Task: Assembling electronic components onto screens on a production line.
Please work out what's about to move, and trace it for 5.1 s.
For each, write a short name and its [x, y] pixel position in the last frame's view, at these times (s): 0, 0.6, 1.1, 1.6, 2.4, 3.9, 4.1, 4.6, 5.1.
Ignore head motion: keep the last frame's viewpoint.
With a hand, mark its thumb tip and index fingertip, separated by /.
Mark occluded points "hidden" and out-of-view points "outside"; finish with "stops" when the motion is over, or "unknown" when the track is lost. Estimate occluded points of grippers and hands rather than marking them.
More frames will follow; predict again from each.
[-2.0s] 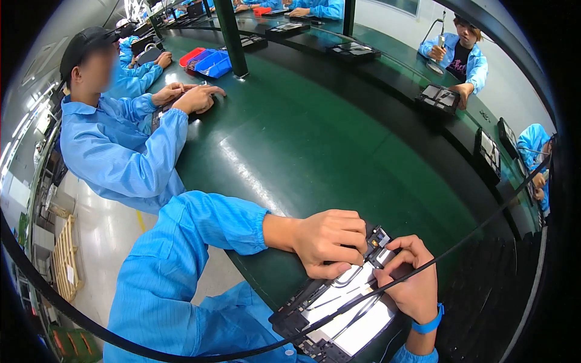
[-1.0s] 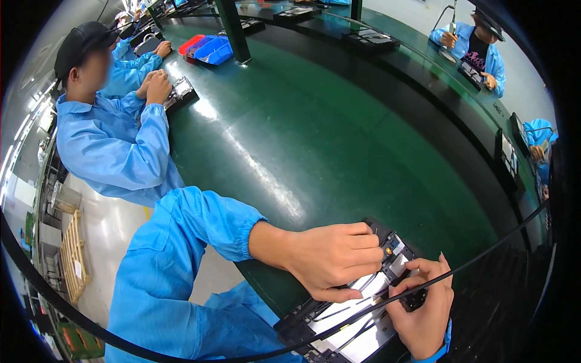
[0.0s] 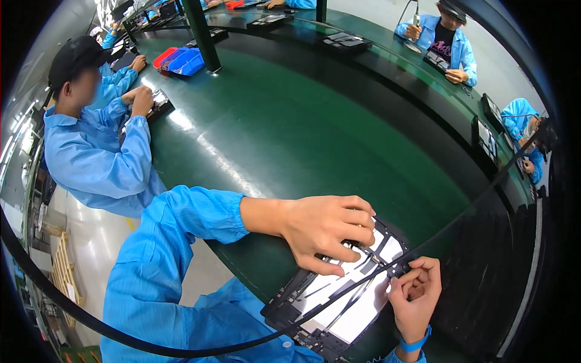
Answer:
left hand: [339, 271]/[354, 255] [337, 312]/[371, 300] [345, 310]/[364, 294] [350, 304]/[359, 288] [350, 301]/[368, 289] [350, 306]/[362, 291] [354, 304]/[365, 289] [360, 301]/[383, 274] [362, 302]/[390, 276]
right hand: [393, 282]/[413, 265] [394, 283]/[410, 261] [395, 284]/[412, 259] [389, 294]/[405, 260] [396, 286]/[410, 254] [395, 282]/[411, 251] [397, 281]/[415, 252] [400, 266]/[420, 252] [399, 262]/[405, 256]

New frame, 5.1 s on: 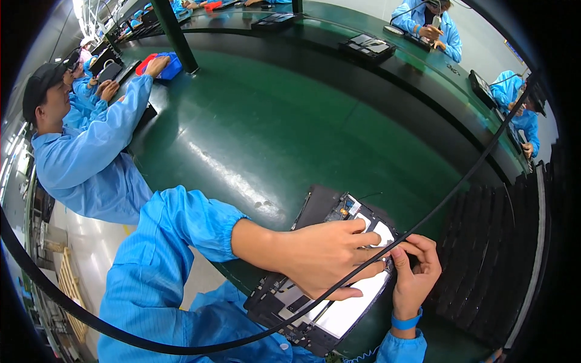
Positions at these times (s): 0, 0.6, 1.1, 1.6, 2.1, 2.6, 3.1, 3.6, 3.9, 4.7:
left hand: [355, 292]/[383, 263] [358, 288]/[383, 262] [356, 287]/[381, 262] [359, 286]/[380, 261] [358, 283]/[377, 259] [361, 281]/[376, 261] [361, 275]/[376, 259] [362, 274]/[373, 254] [373, 275]/[367, 258] [312, 236]/[322, 235]
right hand: [393, 247]/[399, 241] [395, 244]/[403, 235] [391, 239]/[398, 228] [393, 239]/[402, 227] [385, 235]/[390, 223] [381, 233]/[387, 222] [378, 233]/[384, 219] [386, 259]/[402, 208] [391, 266]/[404, 218] [394, 267]/[403, 226]

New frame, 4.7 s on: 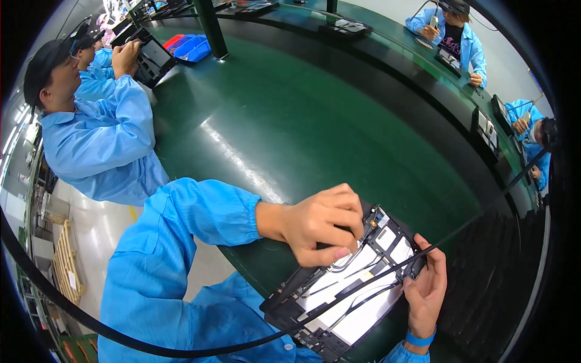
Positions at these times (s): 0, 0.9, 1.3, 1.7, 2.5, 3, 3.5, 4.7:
tablet screen assembly with black frame and silver back: [345, 285] [341, 280] [340, 280] stops
left hand: [341, 247]/[348, 247] [343, 240]/[352, 234] [343, 242]/[353, 233] [337, 244]/[350, 237] [322, 260]/[325, 255] [293, 289]/[291, 273] [281, 304]/[287, 278] [303, 284]/[310, 260]

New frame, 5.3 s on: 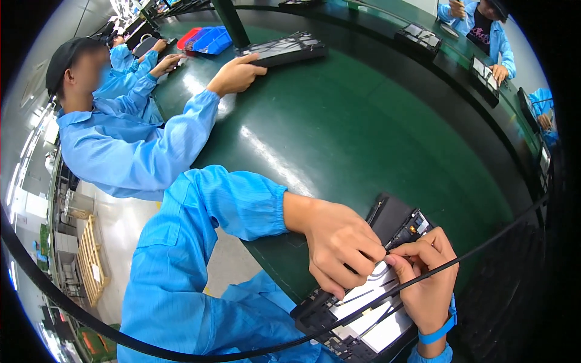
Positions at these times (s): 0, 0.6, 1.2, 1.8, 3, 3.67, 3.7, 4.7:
tablet screen assembly with black frame and silver back: [372, 292] [372, 293] [373, 290] [368, 282] [357, 264] [354, 257] [353, 256] [347, 258]
left hand: [342, 300]/[352, 272] [344, 296]/[357, 269] [351, 282]/[369, 256] [344, 271]/[366, 243] [333, 268]/[357, 239] [346, 245]/[365, 217] [346, 244]/[365, 216] [353, 233]/[371, 210]
right hand: [388, 259]/[396, 253] [391, 255]/[398, 248] [401, 240]/[404, 235] [399, 228]/[408, 225] [392, 212]/[400, 211] [386, 209]/[396, 204] [387, 209]/[397, 203] [388, 206]/[397, 195]

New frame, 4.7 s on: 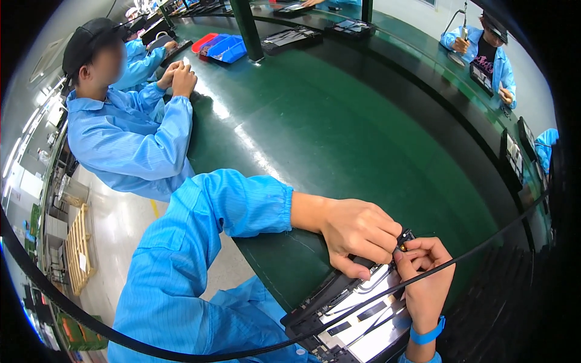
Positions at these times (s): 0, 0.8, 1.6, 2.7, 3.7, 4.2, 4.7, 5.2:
tablet screen assembly with black frame and silver back: [361, 306] [352, 321] [438, 182] [400, 109] stops
tablet screen assembly with black frame and silver back: hidden hidden [348, 289] [348, 289] [344, 299] [342, 299] [342, 297] [344, 292]
left hand: [365, 279]/[383, 258] [284, 319]/[321, 298] [422, 162]/[414, 135] [390, 204]/[405, 189] [344, 259]/[400, 222] [344, 255]/[407, 219] [349, 250]/[404, 210] [339, 254]/[346, 253]
right hand: [397, 255]/[407, 245] [420, 264]/[432, 266] [492, 183]/[474, 177] [414, 233]/[415, 223] [381, 254]/[386, 255] [377, 257]/[385, 259] [378, 267]/[387, 268] [375, 275]/[383, 273]

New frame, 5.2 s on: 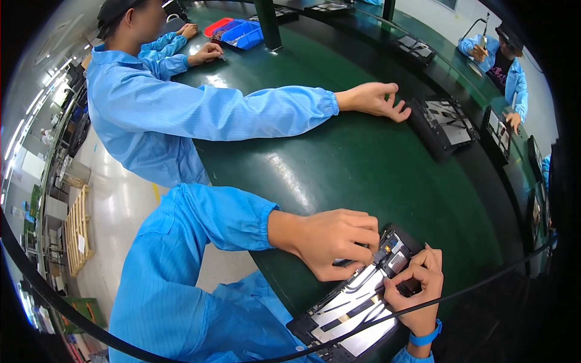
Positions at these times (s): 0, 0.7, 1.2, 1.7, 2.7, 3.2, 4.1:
tablet screen assembly with black frame and silver back: [356, 299] [359, 305] [353, 286] [356, 289] [360, 293] [361, 291] [354, 285]
left hand: [356, 262]/[363, 262] [355, 274]/[369, 266] [343, 242]/[354, 239] [355, 237]/[357, 241] [353, 297]/[370, 295] [347, 327]/[378, 325] [354, 303]/[382, 299]
right hand: [387, 284]/[395, 283] [389, 284]/[397, 284] [385, 268]/[392, 271] [389, 276]/[397, 279] [408, 297]/[412, 299] [403, 304]/[407, 306] [395, 296]/[402, 295]

